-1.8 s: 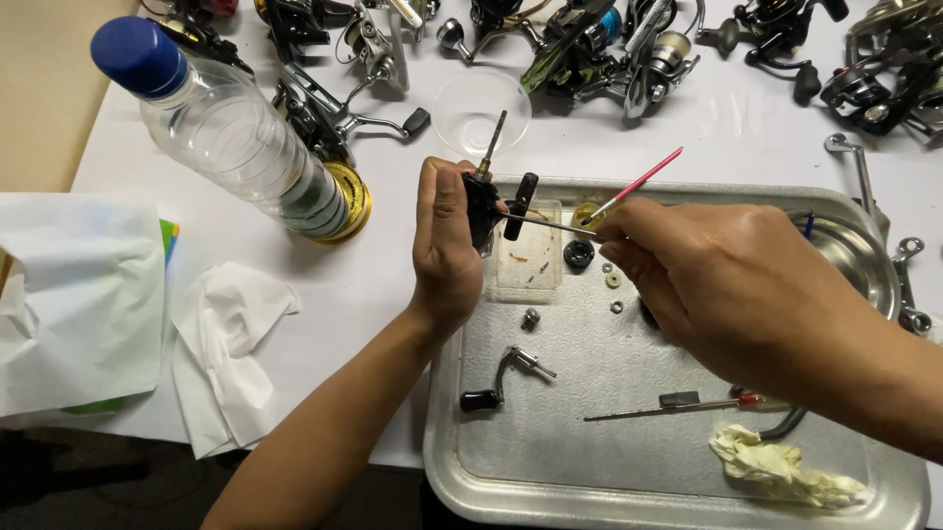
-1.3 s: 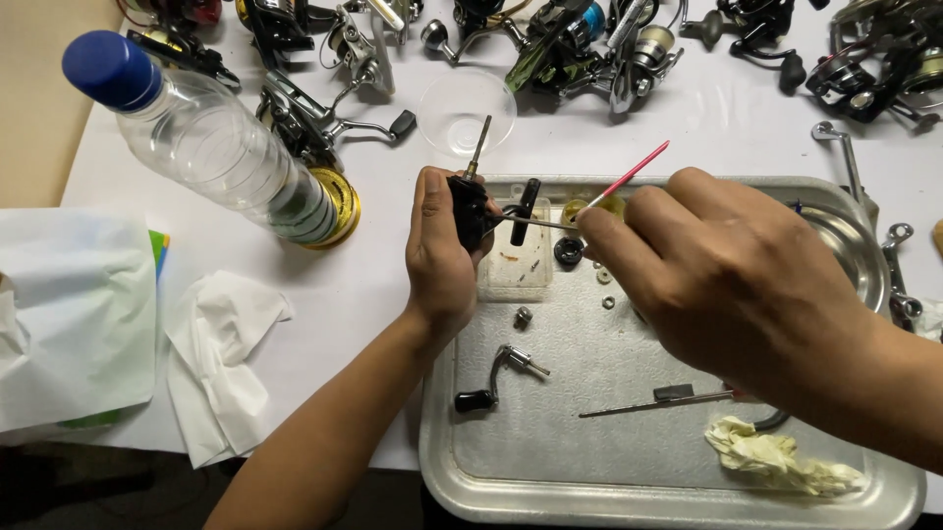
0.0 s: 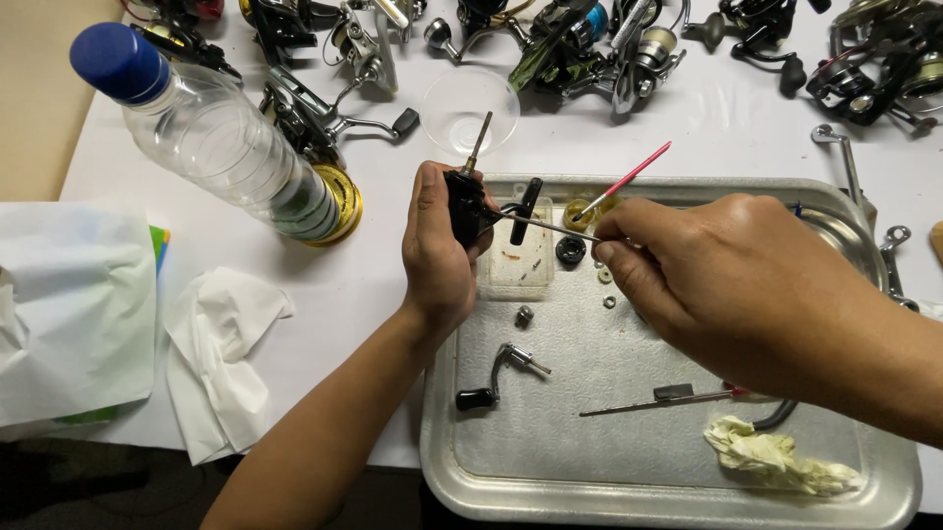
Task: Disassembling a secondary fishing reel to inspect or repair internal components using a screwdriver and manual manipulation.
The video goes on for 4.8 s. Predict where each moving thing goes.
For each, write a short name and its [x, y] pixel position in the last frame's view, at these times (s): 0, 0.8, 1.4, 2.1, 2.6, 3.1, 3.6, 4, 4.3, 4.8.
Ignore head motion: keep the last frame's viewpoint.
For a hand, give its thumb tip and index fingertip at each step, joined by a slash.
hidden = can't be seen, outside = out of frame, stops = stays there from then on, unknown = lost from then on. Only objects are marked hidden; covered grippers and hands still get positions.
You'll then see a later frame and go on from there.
black fishing reel body: [466, 208] [490, 224] [481, 221] [484, 223] [481, 223] [476, 218] [477, 217] stops
screwdriver with dark red handle: [572, 233] [558, 241] [567, 227] [551, 230] [565, 227] [578, 225] [558, 227] [559, 223] stops
left hand: [426, 169]/[469, 184] [463, 182]/[484, 208] [448, 181]/[480, 201] [453, 183]/[487, 204] [448, 181]/[483, 203] [443, 179]/[479, 204] [443, 176]/[480, 200] [444, 178]/[478, 200] [445, 178]/[480, 199] [448, 176]/[490, 199]
right hand: [612, 255]/[609, 247] [658, 226]/[656, 267] [629, 205]/[645, 235] [624, 198]/[635, 250] [611, 205]/[626, 220] [604, 222]/[658, 221] [588, 223]/[620, 214] [588, 222]/[622, 213] [589, 218]/[646, 218] [595, 214]/[640, 211]

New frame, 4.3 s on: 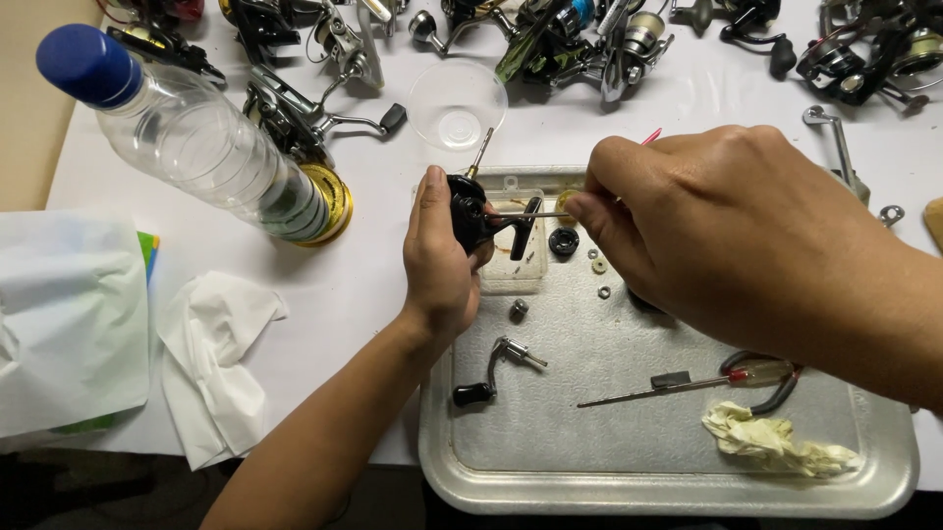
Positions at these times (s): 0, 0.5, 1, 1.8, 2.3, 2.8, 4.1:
screwdriver with dark red handle: [550, 215] [551, 210] [564, 199] [541, 200] [540, 201] [547, 199] [547, 193]
right hand: [577, 208]/[635, 206] [584, 204]/[629, 200] [567, 218]/[625, 179] [628, 165]/[612, 193] [599, 162]/[608, 194] [561, 185]/[590, 181] [634, 142]/[633, 189]

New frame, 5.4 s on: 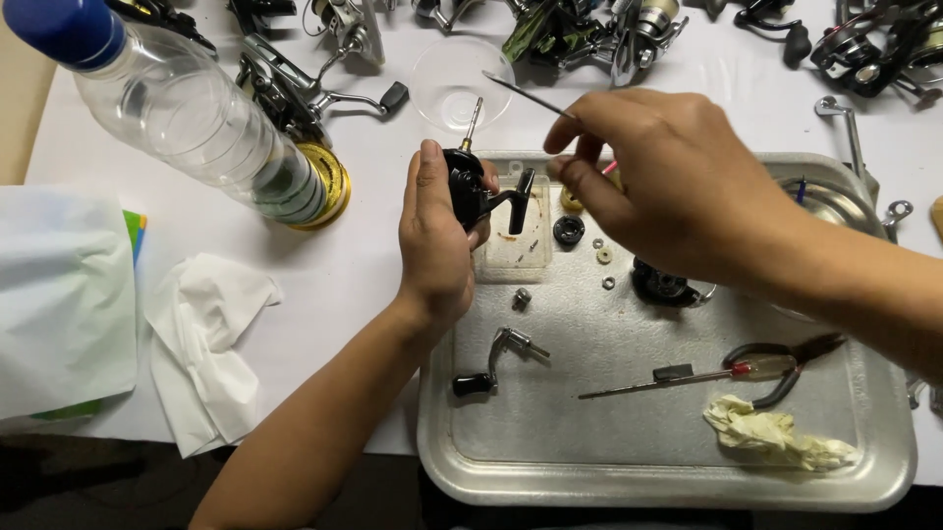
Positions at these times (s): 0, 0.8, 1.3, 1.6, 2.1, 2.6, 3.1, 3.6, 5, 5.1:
black fishing reel body: [466, 187] [481, 192] [423, 175] [469, 165] [559, 195] [604, 244] [630, 281] [646, 286] [657, 304] [655, 301]
screwdriver with dark red handle: [553, 107] [507, 143] [551, 193] [616, 253] [595, 414] [644, 414] stops
left hand: [429, 145]/[472, 169] [447, 149]/[465, 184] [375, 138]/[416, 154] [426, 137]/[449, 154] [531, 183]/[548, 177] [585, 266]/[564, 224] [614, 311]/[616, 264] [614, 307]/[609, 263] [630, 346]/[632, 282] [627, 345]/[630, 281]
right hand: [563, 167]/[558, 148] [512, 187]/[506, 188] [564, 239]/[559, 231] [600, 270]/[630, 256] [629, 402]/[622, 402] [644, 376]/[659, 353] [624, 324]/[645, 234] [649, 303]/[665, 253] [656, 314]/[671, 280] [656, 315]/[679, 279]

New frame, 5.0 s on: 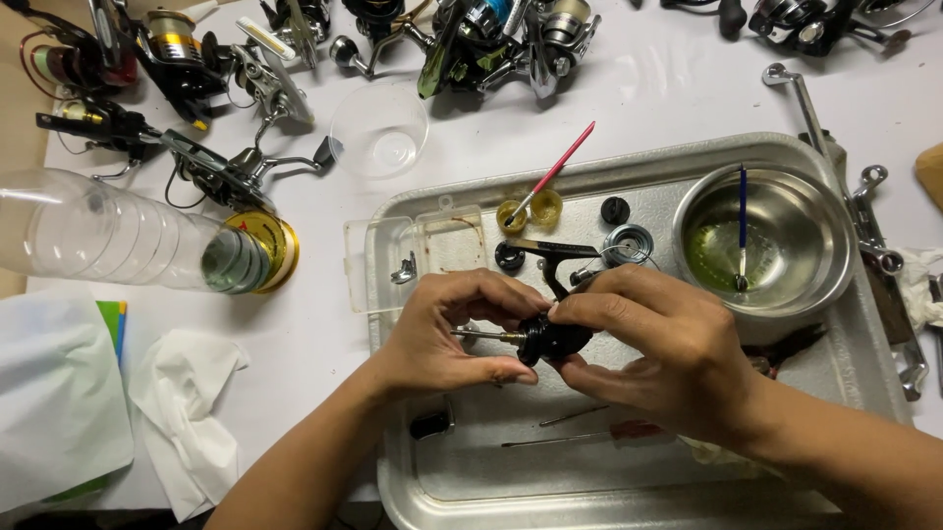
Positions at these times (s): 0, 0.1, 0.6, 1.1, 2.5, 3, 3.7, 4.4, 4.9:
black fishing reel body: [554, 337] [552, 334] [550, 323] [540, 313] [535, 318] [532, 323] [542, 327] [532, 329] [531, 329]
left hand: [531, 385]/[532, 316] [528, 383]/[529, 314] [524, 372]/[529, 298] [517, 361]/[516, 292] [524, 376]/[529, 288] [524, 378]/[523, 292] [526, 376]/[528, 302] [525, 381]/[521, 308] [525, 385]/[518, 310]
right hand: [554, 348]/[558, 314] [557, 348]/[567, 311] [547, 344]/[566, 289] [563, 336]/[567, 277] [549, 343]/[548, 289] [551, 347]/[545, 293] [542, 354]/[550, 300] stops

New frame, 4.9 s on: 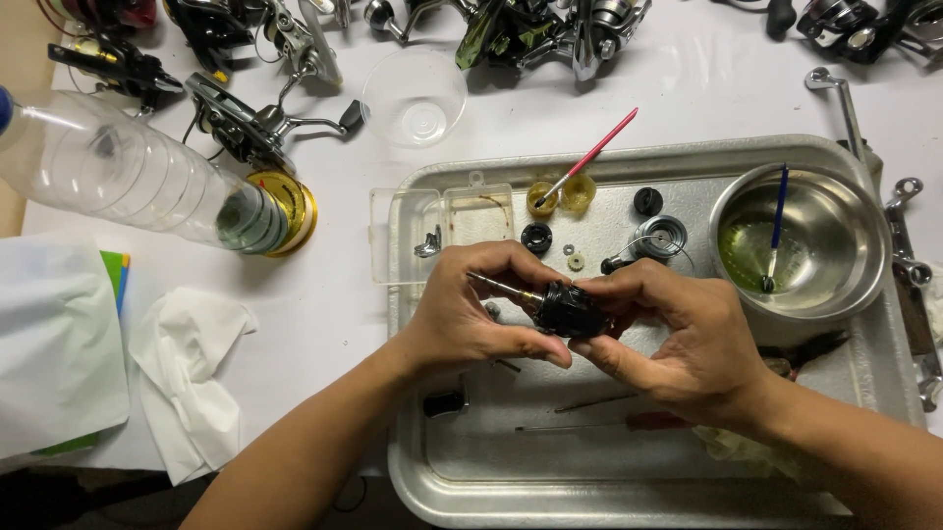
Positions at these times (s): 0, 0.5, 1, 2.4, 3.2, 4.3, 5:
black fishing reel body: [569, 311] [569, 309] [574, 317] [574, 299] [577, 299] [577, 290] [519, 248]
left hand: [562, 365]/[558, 289] [558, 364]/[566, 283] [556, 368]/[567, 287] [572, 322]/[571, 271] [570, 319]/[552, 297] [553, 303]/[555, 264] [495, 225]/[507, 220]
right hand: [585, 344]/[585, 289] [587, 336]/[589, 286] [576, 317]/[585, 297] [598, 320]/[611, 310] [602, 324]/[614, 308] [611, 325]/[613, 339] [691, 314]/[687, 316]

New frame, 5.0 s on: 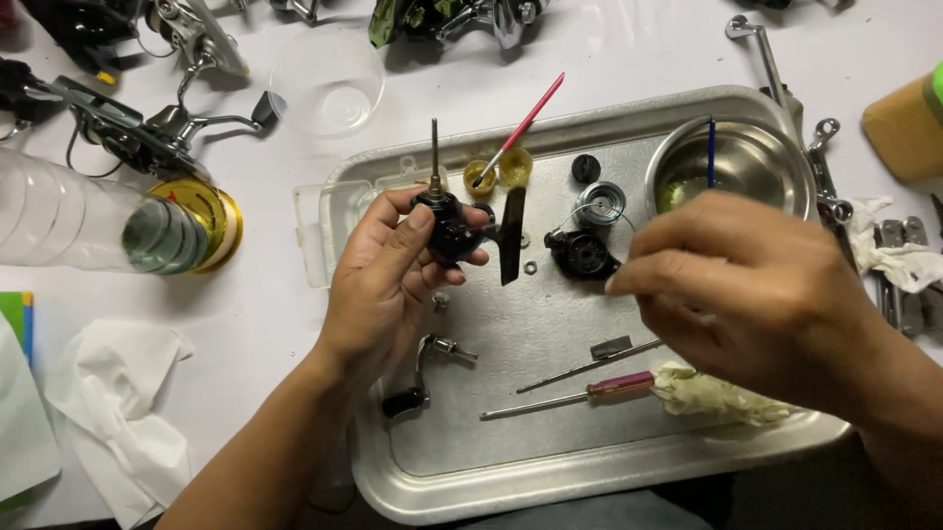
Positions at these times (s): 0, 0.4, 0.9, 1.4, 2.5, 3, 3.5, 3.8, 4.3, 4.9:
black fishing reel body: [454, 233] [454, 243] [459, 259] [470, 267] [493, 267] [484, 278] [466, 268] [445, 248] [417, 222] [422, 226]
screwdriver with dark red handle: [582, 396] [582, 396] [571, 402] [646, 346] [595, 141] [591, 152] [597, 183] [598, 187] [550, 230] [516, 251]
left hand: [424, 212]/[439, 205] [436, 218]/[437, 214] [440, 239]/[455, 226] [448, 253]/[463, 235] [446, 270]/[462, 234] [471, 304]/[473, 225] [475, 317]/[453, 215] [450, 282]/[437, 198] [405, 241]/[403, 216] [425, 244]/[411, 213]
right hand: [630, 280]/[625, 283] [680, 353]/[664, 347] [590, 397]/[609, 386] [727, 363]/[689, 328] [574, 211]/[599, 199] [579, 208]/[585, 199] [641, 226]/[619, 208] [642, 226]/[611, 207] [602, 254]/[572, 229] [588, 280]/[549, 251]

